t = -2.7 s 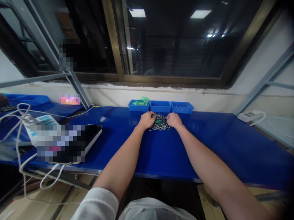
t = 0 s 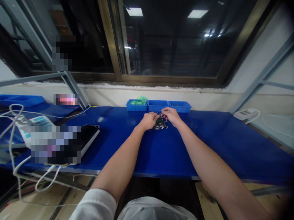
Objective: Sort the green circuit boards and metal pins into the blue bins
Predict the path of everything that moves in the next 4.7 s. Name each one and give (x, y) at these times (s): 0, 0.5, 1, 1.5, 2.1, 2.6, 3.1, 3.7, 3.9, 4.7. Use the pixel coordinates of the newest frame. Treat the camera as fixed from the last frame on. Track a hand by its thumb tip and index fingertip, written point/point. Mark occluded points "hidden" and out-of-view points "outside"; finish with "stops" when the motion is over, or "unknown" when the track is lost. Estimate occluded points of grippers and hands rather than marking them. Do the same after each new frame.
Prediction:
left hand: (159, 116)/(158, 120) (158, 116)/(158, 117) (155, 116)/(155, 116) (154, 117)/(154, 117) (155, 117)/(155, 117) (159, 117)/(159, 119) (155, 114)/(155, 114) (153, 115)/(153, 114) stops
right hand: (162, 112)/(162, 112) (167, 112)/(166, 114) (170, 112)/(171, 105) (166, 122)/(164, 120) (166, 120)/(166, 119) (160, 115)/(161, 116) (165, 113)/(166, 115) (174, 111)/(175, 106) (171, 113)/(170, 111) (166, 119)/(165, 119)

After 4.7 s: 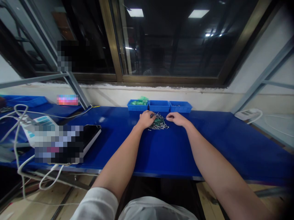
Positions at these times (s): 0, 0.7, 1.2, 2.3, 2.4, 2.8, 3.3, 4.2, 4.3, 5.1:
metal pin: hidden (160, 115) (167, 116) hidden hidden hidden hidden hidden hidden hidden
metal pin: hidden hidden hidden hidden (167, 124) (165, 115) (159, 117) hidden hidden hidden
metal pin: hidden hidden hidden hidden hidden (174, 130) (174, 130) (174, 130) (174, 130) (164, 116)
left hand: (155, 116)/(155, 115) (159, 117)/(159, 120) (152, 116)/(155, 115) (154, 117)/(154, 117) (154, 117)/(155, 117) (157, 117)/(157, 115) (158, 117)/(159, 118) (151, 115)/(152, 115) (152, 115)/(152, 113) (162, 119)/(161, 116)
right hand: (167, 119)/(166, 119) (161, 115)/(161, 115) (167, 112)/(169, 114) (170, 127)/(169, 126) (169, 125)/(169, 124) (169, 115)/(168, 116) (160, 117)/(161, 117) (175, 110)/(177, 102) (178, 110)/(178, 106) (164, 118)/(164, 116)

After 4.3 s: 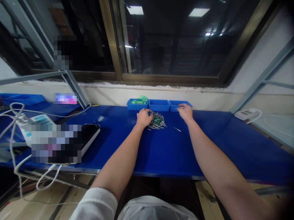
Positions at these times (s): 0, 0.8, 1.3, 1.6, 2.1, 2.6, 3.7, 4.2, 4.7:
metal pin: (177, 129) (163, 116) (159, 114) (163, 113) hidden hidden hidden hidden hidden
left hand: (151, 114)/(151, 112) (162, 119)/(160, 115) (158, 115)/(158, 118) (154, 112)/(154, 112) (157, 118)/(150, 109) (161, 129)/(156, 114) (160, 116)/(160, 118) (159, 115)/(155, 111) (161, 124)/(155, 112)
right hand: (178, 110)/(178, 106) (164, 117)/(163, 115) (161, 115)/(160, 113) (167, 111)/(165, 111) (174, 110)/(176, 103) (162, 123)/(164, 123) (161, 113)/(162, 114) (168, 109)/(169, 111) (169, 115)/(167, 113)

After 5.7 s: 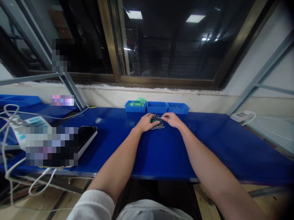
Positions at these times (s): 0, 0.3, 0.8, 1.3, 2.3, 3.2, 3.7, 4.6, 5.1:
metal pin: hidden (158, 118) (159, 116) (165, 106) hidden hidden hidden hidden hidden
left hand: (159, 122)/(156, 116) (158, 119)/(158, 121) (157, 119)/(157, 121) (156, 115)/(155, 115) (161, 128)/(154, 116) (157, 118)/(157, 121) (155, 116)/(155, 114) (158, 128)/(152, 114) (161, 128)/(155, 113)
right hand: (162, 118)/(161, 119) (158, 119)/(158, 119) (160, 116)/(160, 116) (167, 109)/(167, 107) (158, 120)/(157, 119) (159, 115)/(160, 116) (162, 114)/(163, 117) (164, 117)/(163, 116) (160, 121)/(160, 122)

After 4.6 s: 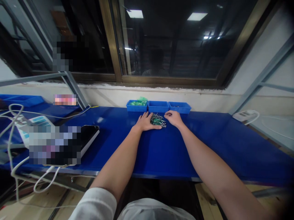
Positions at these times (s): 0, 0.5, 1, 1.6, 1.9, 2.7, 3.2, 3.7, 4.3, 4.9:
green circuit board: (157, 122) (157, 122) (157, 122) (157, 122) (157, 122) (157, 122) (157, 122) (159, 118) (155, 114) (149, 116)
left hand: (160, 128)/(153, 113) (162, 127)/(156, 113) (159, 119)/(160, 117) (159, 118)/(160, 116) (153, 115)/(153, 111) (151, 117)/(153, 113) (153, 120)/(155, 118) (154, 119)/(155, 116) (154, 115)/(154, 114) (144, 109)/(146, 111)
right hand: (165, 116)/(165, 115) (162, 121)/(161, 121) (160, 115)/(161, 119) (163, 113)/(163, 115) (167, 112)/(168, 116) (171, 107)/(167, 111) (164, 121)/(163, 121) (164, 116)/(163, 116) (162, 112)/(164, 113) (165, 111)/(165, 113)

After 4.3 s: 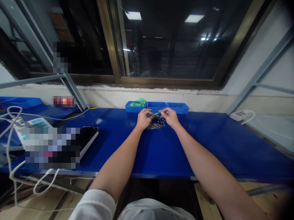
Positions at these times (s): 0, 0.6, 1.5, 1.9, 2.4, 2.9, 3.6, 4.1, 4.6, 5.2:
green circuit board: (154, 114) (147, 117) hidden hidden hidden hidden hidden hidden hidden hidden
metal pin: hidden hidden hidden hidden hidden hidden hidden (165, 117) (164, 118) (158, 117)
left hand: (153, 116)/(153, 115) (142, 110)/(145, 111) (145, 117)/(147, 115) (147, 117)/(147, 113) (159, 129)/(156, 116) (159, 122)/(156, 116) (157, 119)/(157, 120) (147, 113)/(148, 112) (147, 115)/(148, 113) (155, 118)/(156, 120)
right hand: (161, 112)/(163, 114) (163, 112)/(164, 114) (171, 120)/(169, 118) (162, 122)/(160, 121) (161, 122)/(160, 122) (161, 117)/(161, 121) (161, 118)/(161, 119) (168, 115)/(167, 115) (165, 114)/(166, 118) (161, 112)/(158, 117)

